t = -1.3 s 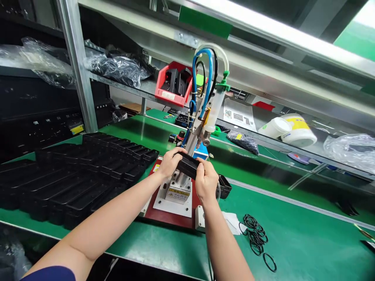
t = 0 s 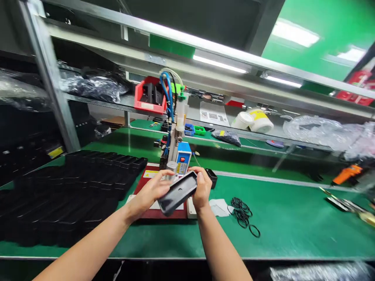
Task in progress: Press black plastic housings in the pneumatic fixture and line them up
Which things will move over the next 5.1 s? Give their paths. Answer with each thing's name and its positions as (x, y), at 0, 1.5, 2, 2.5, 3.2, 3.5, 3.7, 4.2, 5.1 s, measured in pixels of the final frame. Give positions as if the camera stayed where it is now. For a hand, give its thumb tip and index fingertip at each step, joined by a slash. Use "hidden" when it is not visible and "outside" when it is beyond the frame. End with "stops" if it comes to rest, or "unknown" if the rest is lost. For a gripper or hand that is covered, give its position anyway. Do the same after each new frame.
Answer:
black plastic housing: (178, 194) (218, 180) stops
black plastic cradle piece: hidden hidden hidden outside (163, 236) (170, 229) (166, 257) (156, 248) (178, 175)

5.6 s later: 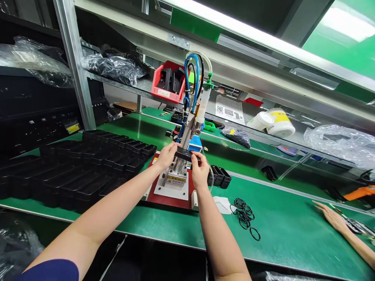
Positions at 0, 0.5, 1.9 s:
black plastic cradle piece: (184, 155) (179, 157) (173, 157)
right hand: (193, 157)/(191, 155) (190, 161)/(188, 158) (246, 207)/(243, 207)

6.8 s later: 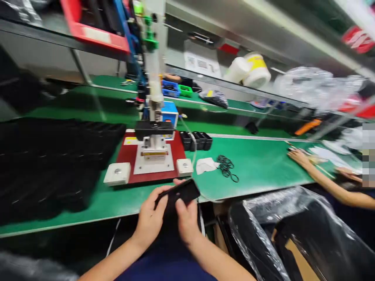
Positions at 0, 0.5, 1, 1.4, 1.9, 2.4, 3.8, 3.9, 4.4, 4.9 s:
black plastic housing: (178, 196) (166, 196) (169, 201) (168, 194) (167, 228) (155, 162) (149, 119) (150, 120) (154, 121) (168, 143)
left hand: (165, 197)/(168, 190) (156, 196)/(162, 192) (170, 213)/(174, 212) (173, 221)/(161, 193) (163, 205)/(165, 190) (134, 147)/(143, 147) (137, 117)/(144, 115) (137, 116)/(144, 114) (136, 114)/(141, 114) (171, 149)/(155, 136)
right hand: (176, 202)/(180, 181) (166, 197)/(175, 172) (172, 183)/(171, 170) (182, 173)/(164, 179) unknown

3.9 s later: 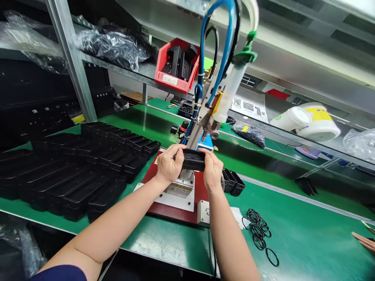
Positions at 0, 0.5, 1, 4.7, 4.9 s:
black plastic housing: (193, 158) (197, 162) (214, 205) (244, 188) (244, 188)
left hand: (181, 150)/(186, 148) (181, 148)/(184, 147) (211, 205)/(198, 183) unknown
right hand: (207, 154)/(198, 150) (223, 150)/(204, 149) (242, 181)/(220, 178) outside/(133, 244) outside/(120, 245)

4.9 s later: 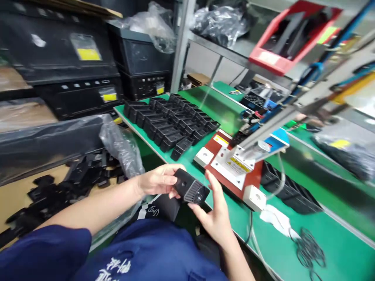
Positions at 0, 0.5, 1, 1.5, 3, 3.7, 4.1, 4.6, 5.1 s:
black plastic cradle piece: (191, 188) (216, 212) (216, 212) (213, 213) (250, 184) (243, 192) (246, 184) (259, 209) (243, 202)
left hand: (177, 181)/(181, 179) (216, 193)/(219, 181) (216, 195)/(220, 181) (217, 199)/(222, 183) (252, 159)/(249, 169) (237, 163)/(232, 183) (242, 155)/(237, 179) (259, 235)/(272, 187) (266, 210)/(259, 184)
right hand: (193, 203)/(207, 175) (227, 203)/(207, 210) (228, 206)/(204, 212) (226, 210)/(201, 218) (267, 185)/(248, 189) (266, 187)/(241, 189) (275, 182)/(244, 181) unknown

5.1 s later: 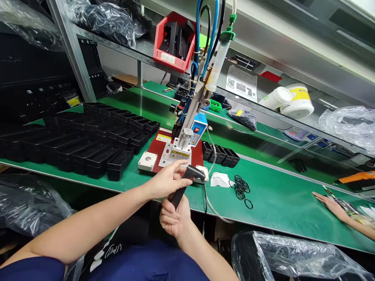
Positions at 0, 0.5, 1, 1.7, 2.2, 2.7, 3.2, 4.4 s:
black plastic cradle piece: (185, 183) (188, 182) (187, 176) (191, 130) (189, 133) (187, 133) (187, 133) (180, 132)
left hand: (193, 181)/(190, 163) (183, 175)/(191, 167) (182, 184)/(183, 161) (185, 121)/(187, 123) (181, 125)/(180, 121) (153, 183)/(156, 179) (151, 180)/(155, 176) (150, 180)/(154, 178)
right hand: (174, 186)/(172, 201) (191, 179)/(179, 186) (207, 177)/(200, 170) (204, 129)/(199, 124) (203, 138)/(202, 130) (235, 189)/(234, 189) (243, 179)/(241, 180) (180, 137)/(182, 126)

